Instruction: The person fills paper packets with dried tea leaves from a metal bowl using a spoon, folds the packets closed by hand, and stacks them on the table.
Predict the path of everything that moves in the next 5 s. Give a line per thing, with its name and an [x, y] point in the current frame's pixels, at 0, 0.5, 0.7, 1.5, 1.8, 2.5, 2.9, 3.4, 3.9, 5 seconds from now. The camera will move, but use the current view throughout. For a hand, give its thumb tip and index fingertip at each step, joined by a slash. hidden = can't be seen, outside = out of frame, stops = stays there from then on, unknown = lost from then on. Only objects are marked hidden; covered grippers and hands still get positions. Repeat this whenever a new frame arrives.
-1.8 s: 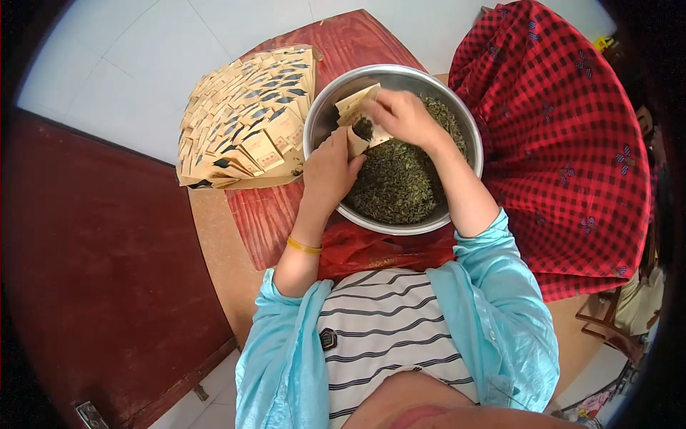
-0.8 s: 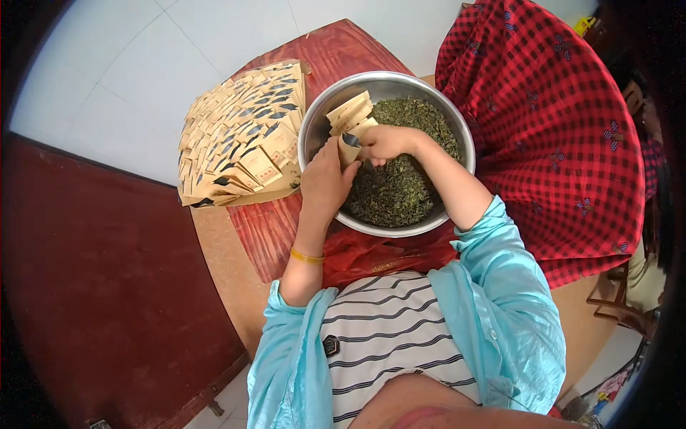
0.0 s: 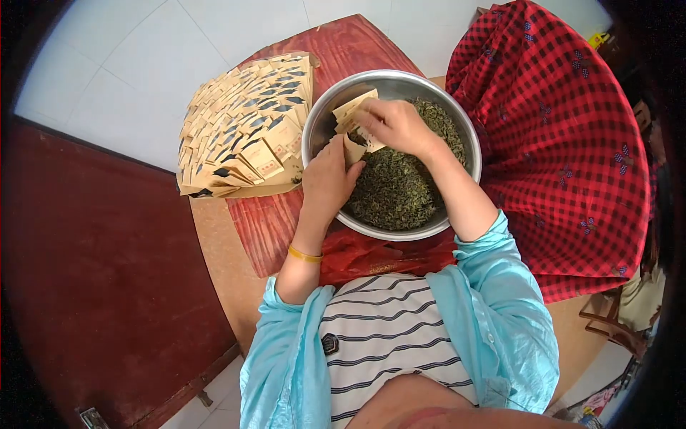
small metal spoon: [361, 133] [360, 132] [365, 122] [360, 125] [365, 137] [372, 160] stops
brown paper tea packet: [354, 151] [354, 148] [354, 148] [353, 148] [351, 151] [354, 147] [348, 152] [353, 159] [355, 159] [337, 144]
left hand: [360, 163]/[343, 138] [361, 162]/[343, 135] [362, 161]/[342, 135] [359, 162]/[341, 138] [360, 164]/[344, 141] [362, 161]/[344, 138] [356, 157]/[343, 134] [348, 150]/[345, 141] [348, 156]/[345, 156] [325, 140]/[321, 141]
right hand: [358, 113]/[362, 116] [358, 118]/[363, 117] [372, 103]/[376, 103] [369, 100]/[373, 101] [347, 137]/[354, 133] [374, 128]/[372, 122] [359, 150]/[354, 142] [364, 147]/[354, 138] [365, 165]/[370, 163] [343, 134]/[337, 120]

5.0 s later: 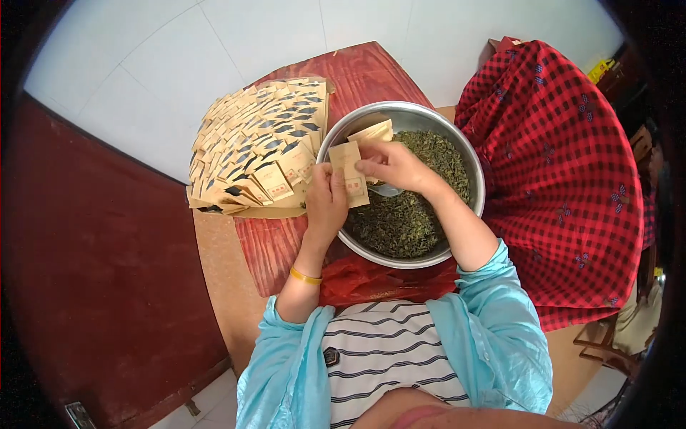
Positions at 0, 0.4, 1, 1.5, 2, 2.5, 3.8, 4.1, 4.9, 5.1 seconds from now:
brown paper tea packet: [349, 175] [352, 182] [348, 182] [344, 171] stops
left hand: [338, 170]/[334, 171] [341, 170]/[335, 173] [335, 169]/[331, 172] [336, 169]/[333, 177] [328, 170]/[329, 178] [324, 168]/[327, 175] [343, 169]/[328, 156] [342, 169]/[328, 157] [334, 167]/[331, 162] [335, 168]/[333, 162]
right hand: [357, 166]/[352, 151] [349, 172]/[360, 174] [344, 164]/[351, 176] [347, 162]/[358, 173] [344, 167]/[356, 177] [345, 167]/[357, 164] [350, 165]/[349, 164] [349, 168]/[348, 170] [350, 184]/[355, 187] [350, 186]/[359, 187]

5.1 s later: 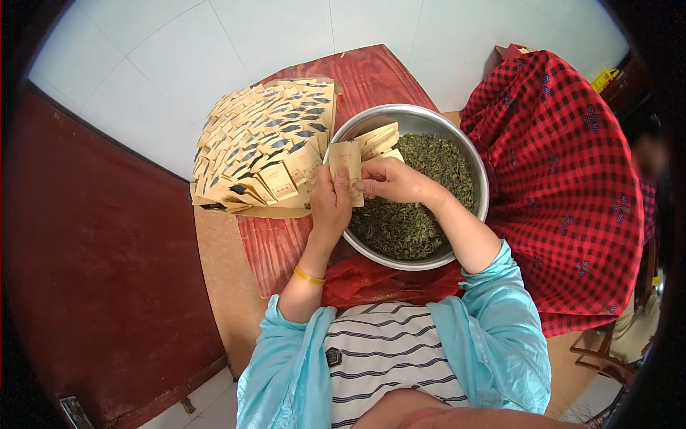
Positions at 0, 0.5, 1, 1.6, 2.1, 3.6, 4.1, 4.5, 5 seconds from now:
brown paper tea packet: [346, 172] [349, 173] [351, 177] [359, 182] [364, 189] stops
left hand: [342, 170]/[340, 164] [346, 170]/[342, 169] [337, 173]/[341, 172] [348, 175]/[344, 176] [352, 176]/[344, 173] [356, 174]/[356, 167] stops
right hand: [357, 188]/[365, 190] [357, 171]/[364, 179] [355, 173]/[360, 179] [358, 168]/[369, 172] [358, 173]/[372, 174] [372, 169]/[367, 160] [370, 177]/[369, 169] [367, 176]/[368, 168] [373, 170]/[371, 162]

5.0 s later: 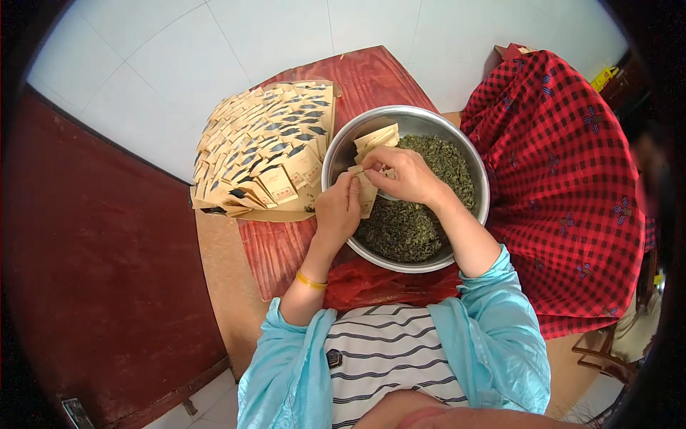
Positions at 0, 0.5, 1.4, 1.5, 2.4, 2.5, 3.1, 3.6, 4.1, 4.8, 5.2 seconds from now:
brown paper tea packet: [366, 193] [365, 194] [366, 196] [366, 196] [368, 192] [367, 192] [303, 161] [302, 167] stops
brown paper tea packet: hidden hidden hidden hidden hidden hidden hidden hidden [371, 174] [372, 174] [387, 175]
left hand: [356, 179]/[357, 174] [354, 181]/[356, 177] [356, 179]/[356, 178] [356, 179]/[357, 177] [355, 178]/[354, 178] [356, 178]/[355, 177] [368, 184]/[367, 178] [372, 198]/[370, 200] [386, 220]/[370, 209] [382, 209]/[370, 190] [381, 199]/[369, 159]
right hand: [372, 173]/[370, 165] [374, 176]/[370, 168] [379, 179]/[375, 171] [375, 183]/[371, 175] [375, 176]/[375, 170] [378, 180]/[378, 172] [315, 154]/[315, 145] [319, 159]/[314, 153] [372, 159]/[371, 153] [393, 170]/[380, 161] [397, 168]/[388, 165]

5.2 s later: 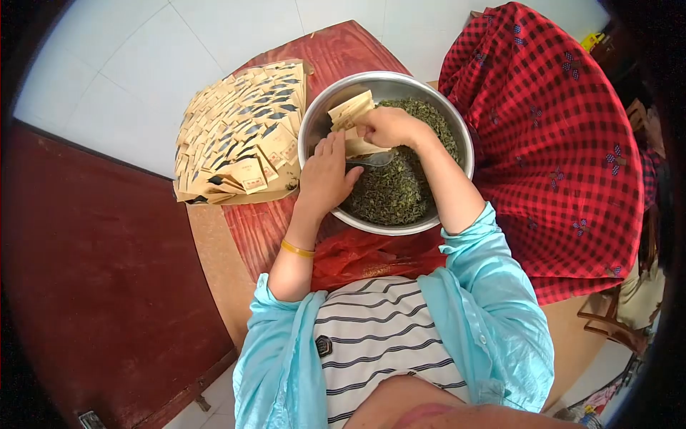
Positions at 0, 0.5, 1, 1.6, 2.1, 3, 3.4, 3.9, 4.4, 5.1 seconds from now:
small metal spoon: [371, 161] [371, 161] [371, 161] [371, 161] [380, 158] [368, 125] [374, 100] [372, 99] [371, 103] hidden
brown paper tea packet: [363, 144] [353, 140] [349, 128] [347, 136] [343, 136] [344, 137] stops
left hand: [358, 168]/[342, 129] [337, 144]/[327, 135] [343, 144]/[308, 114] [353, 156]/[331, 125] [353, 156]/[323, 117] [351, 154]/[325, 117] [353, 156]/[329, 120] [353, 156]/[330, 122] stops
right hand: [372, 135]/[363, 134] [349, 127]/[347, 126] [355, 117]/[360, 118] [351, 126]/[354, 129] [360, 152]/[361, 145] [361, 110]/[370, 122] [378, 66]/[378, 85] [378, 66]/[376, 85] [375, 71]/[376, 90] [342, 111]/[348, 112]

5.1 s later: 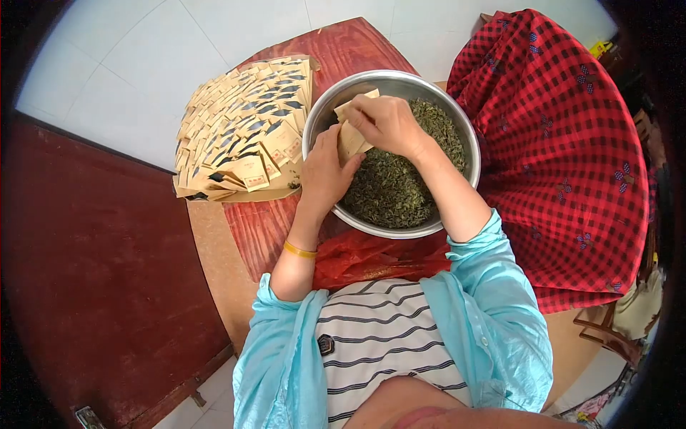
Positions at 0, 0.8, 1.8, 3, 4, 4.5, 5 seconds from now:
small metal spoon: hidden hidden [380, 102] [362, 117] [363, 117] [366, 168] [370, 109]
right hand: [350, 111]/[356, 112] [366, 104]/[371, 107] [383, 70]/[381, 91] [362, 97]/[368, 96] [369, 83]/[373, 101] [355, 154]/[354, 158] [376, 76]/[375, 92]

